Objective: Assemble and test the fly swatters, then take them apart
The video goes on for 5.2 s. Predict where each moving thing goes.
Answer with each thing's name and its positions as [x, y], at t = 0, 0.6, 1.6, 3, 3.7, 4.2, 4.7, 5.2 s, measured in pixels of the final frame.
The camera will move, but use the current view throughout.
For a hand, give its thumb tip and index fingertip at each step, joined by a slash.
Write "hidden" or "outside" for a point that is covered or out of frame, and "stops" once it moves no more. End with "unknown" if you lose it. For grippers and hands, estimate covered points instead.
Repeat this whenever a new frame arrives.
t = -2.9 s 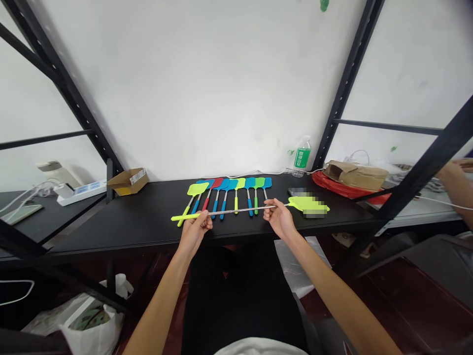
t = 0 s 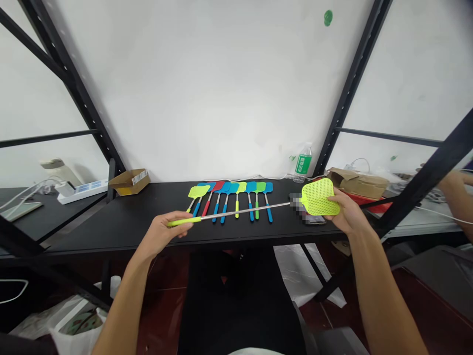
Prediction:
yellow telescopic fly swatter: [255, 208] [261, 228] [254, 225] [258, 228] [257, 227] [250, 228] [177, 203] [184, 203]
left hand: [191, 225]/[189, 213] [196, 239]/[200, 233] [206, 233]/[208, 230] [226, 234]/[228, 232] [229, 233]/[230, 232] [227, 237]/[229, 234] [173, 218]/[174, 212] [191, 221]/[188, 213]
right hand: [325, 198]/[322, 188] [332, 220]/[321, 212] [299, 215]/[290, 209] [281, 221]/[270, 214] [278, 222]/[267, 216] [271, 220]/[264, 217] [271, 210]/[267, 206] [270, 213]/[266, 209]

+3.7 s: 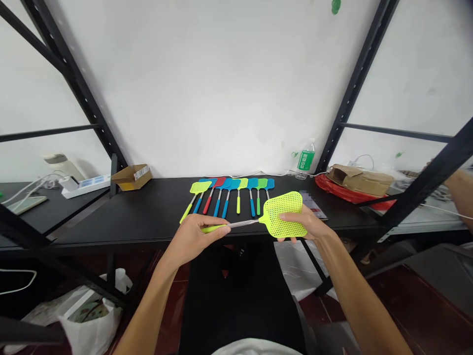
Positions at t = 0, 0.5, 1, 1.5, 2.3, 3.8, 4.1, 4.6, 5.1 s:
yellow telescopic fly swatter: [257, 221] [253, 222] [178, 199] [185, 199] [187, 200] [153, 211] stops
yellow telescopic fly swatter: [194, 198] [194, 198] [194, 198] [194, 198] [193, 195] [185, 199] [178, 201] [163, 205] [163, 205]
blue telescopic fly swatter: [202, 194] [202, 194] [202, 194] [202, 194] [198, 195] [190, 198] [184, 201] [170, 205] [170, 205]
red telescopic fly swatter: [212, 193] [212, 193] [212, 193] [212, 193] [208, 193] [194, 198] [188, 199] [173, 202] [173, 202]
blue telescopic fly swatter: [220, 195] [220, 195] [220, 195] [220, 195] [220, 195] [198, 199] [192, 200] [176, 206] [176, 206]
blue telescopic fly swatter: [228, 195] [228, 195] [228, 195] [228, 195] [228, 195] [203, 199] [197, 201] [181, 206] [181, 206]
yellow fly swatter (mesh head): [243, 182] [243, 182] [243, 182] [243, 182] [240, 183] [212, 185] [207, 188] [196, 187] [196, 187]
blue fly swatter (mesh head): [253, 182] [253, 182] [253, 182] [253, 182] [247, 182] [216, 187] [211, 189] [200, 189] [200, 189]
green fly swatter (mesh head): [262, 182] [262, 182] [262, 182] [262, 182] [251, 183] [222, 187] [215, 189] [204, 189] [204, 189]
blue fly swatter (mesh head): [271, 183] [271, 183] [271, 183] [271, 183] [254, 183] [241, 185] [242, 187] [256, 161] [260, 175]
left hand: [229, 229]/[230, 227] [227, 232]/[229, 230] [174, 213]/[175, 207] [192, 216]/[189, 208] [208, 211]/[202, 202] [208, 217]/[212, 208] [200, 219]/[206, 210] [221, 215]/[220, 208] unknown
right hand: [279, 218]/[268, 212] [272, 216]/[265, 213] [272, 207]/[268, 202] [271, 209]/[267, 206] [234, 204]/[240, 197] [241, 202]/[241, 200] [245, 205]/[247, 204] [249, 184]/[246, 189] [257, 180]/[254, 187]

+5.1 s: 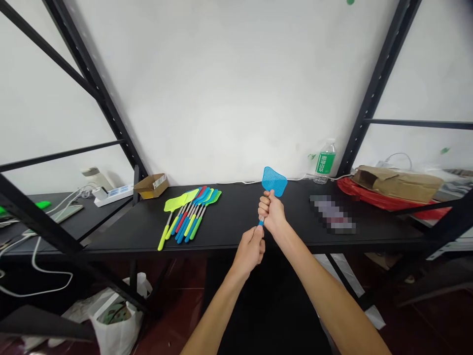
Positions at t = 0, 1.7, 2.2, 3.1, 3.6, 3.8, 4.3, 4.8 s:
blue fly swatter (mesh head): [274, 181] [218, 200] [255, 200] [287, 208] [283, 210] stops
blue handle grip: hidden hidden [205, 220] [244, 214] [246, 216] [246, 217] [248, 219] [245, 215]
metal telescopic rod: hidden [236, 219] [210, 207] [251, 209] [255, 217] [257, 215] [259, 217] [255, 212]
right hand: [272, 186]/[269, 194] [236, 203]/[237, 192] [262, 198]/[265, 191] [270, 210]/[263, 206] [258, 218]/[251, 208] [258, 217]/[252, 211] [258, 217]/[253, 212] [245, 220]/[243, 213]

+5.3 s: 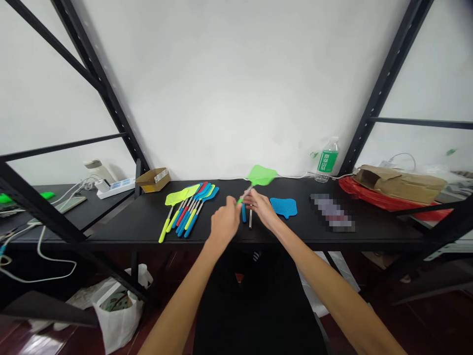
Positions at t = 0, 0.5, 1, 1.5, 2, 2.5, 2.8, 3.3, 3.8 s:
green fly swatter (mesh head): [262, 176] [272, 169] [267, 175] [226, 198] [178, 198] [205, 201] [221, 198] [288, 202] [282, 205]
green handle grip: hidden hidden [227, 209] [231, 213] [236, 216] stops
metal telescopic rod: [251, 216] [251, 216] [251, 216] [251, 216] [251, 216] [251, 216] [244, 214] [252, 213] [266, 212]
metal telescopic rod: hidden hidden [280, 225] [260, 265] [250, 234] [256, 209] [251, 210] [256, 211] [269, 209]
left hand: [240, 206]/[235, 207] [262, 203]/[261, 220] [228, 215]/[229, 214] [237, 210]/[250, 220] [204, 199]/[214, 207] [224, 214]/[228, 220] [233, 213]/[234, 223] [205, 218]/[200, 215] [198, 223]/[192, 224]
right hand: [253, 190]/[246, 193] [267, 176]/[265, 187] [272, 190]/[272, 195] [240, 221]/[244, 233] [244, 225]/[248, 236] [256, 203]/[255, 196] [253, 197]/[249, 195] [292, 201]/[296, 192] [266, 215]/[268, 215]

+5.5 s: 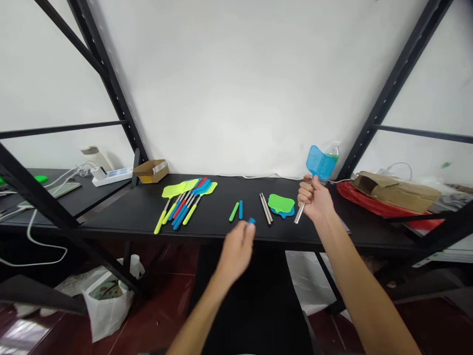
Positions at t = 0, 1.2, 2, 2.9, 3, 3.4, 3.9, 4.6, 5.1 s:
yellow fly swatter (mesh head): [211, 187] [211, 187] [211, 187] [211, 187] [214, 186] [251, 182] [285, 180] [273, 172] [265, 174]
blue fly swatter (mesh head): [321, 163] [204, 183] [271, 188] [289, 201] stops
blue handle grip: [251, 223] hidden [225, 202] [232, 206] stops
metal telescopic rod: [304, 202] [255, 203] [246, 212] [271, 207] [270, 203] [269, 208] stops
left hand: [252, 223]/[254, 230] [212, 195]/[215, 201] [230, 206]/[229, 204] [194, 215]/[187, 213] [195, 216]/[190, 218] [221, 216]/[216, 218] [269, 225]/[265, 249] [259, 222]/[263, 245] [254, 222]/[255, 242]
right hand: [308, 173]/[305, 181] [247, 203]/[248, 192] [277, 193]/[281, 185] [275, 209]/[271, 210] [271, 209]/[266, 212] [254, 203]/[246, 204] [278, 187]/[278, 195] [269, 179]/[270, 189] [262, 180]/[260, 191]

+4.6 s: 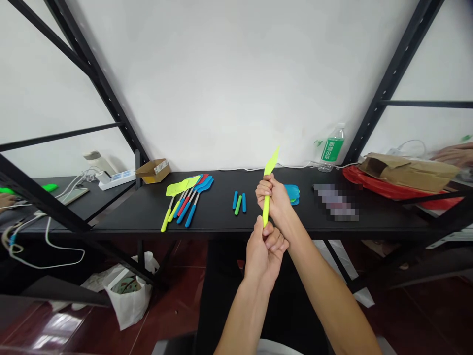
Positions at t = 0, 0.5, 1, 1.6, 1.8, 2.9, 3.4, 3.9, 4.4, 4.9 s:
blue telescopic fly swatter: [197, 199] [197, 199] [197, 199] [197, 199] [197, 199] [197, 199] [197, 199] [197, 199] [198, 196] [258, 192]
yellow fly swatter (mesh head): [272, 162] [265, 165] [291, 147] [251, 175] [232, 183] [177, 198] [200, 195] [258, 180] [287, 192] [287, 192]
yellow handle grip: hidden hidden [233, 220] [230, 199] [230, 200] [226, 203] stops
metal telescopic rod: hidden hidden [276, 185] [277, 230] [269, 246] [262, 212] [255, 202] [246, 197] [246, 197] hidden
left hand: [261, 215]/[266, 237] [256, 215]/[258, 234] [234, 220]/[237, 241] [235, 201]/[236, 201] [244, 198]/[262, 201] [201, 201]/[213, 204] [219, 202]/[231, 208] [253, 200]/[257, 211] [196, 212]/[189, 215] [251, 218]/[246, 218]
right hand: [269, 170]/[270, 180] [262, 172]/[260, 183] [281, 161]/[281, 167] [259, 193]/[264, 202] [247, 204]/[254, 215] [251, 189]/[251, 184] [248, 195]/[247, 190] [263, 182]/[262, 176] [295, 191]/[298, 187] [257, 182]/[256, 187]

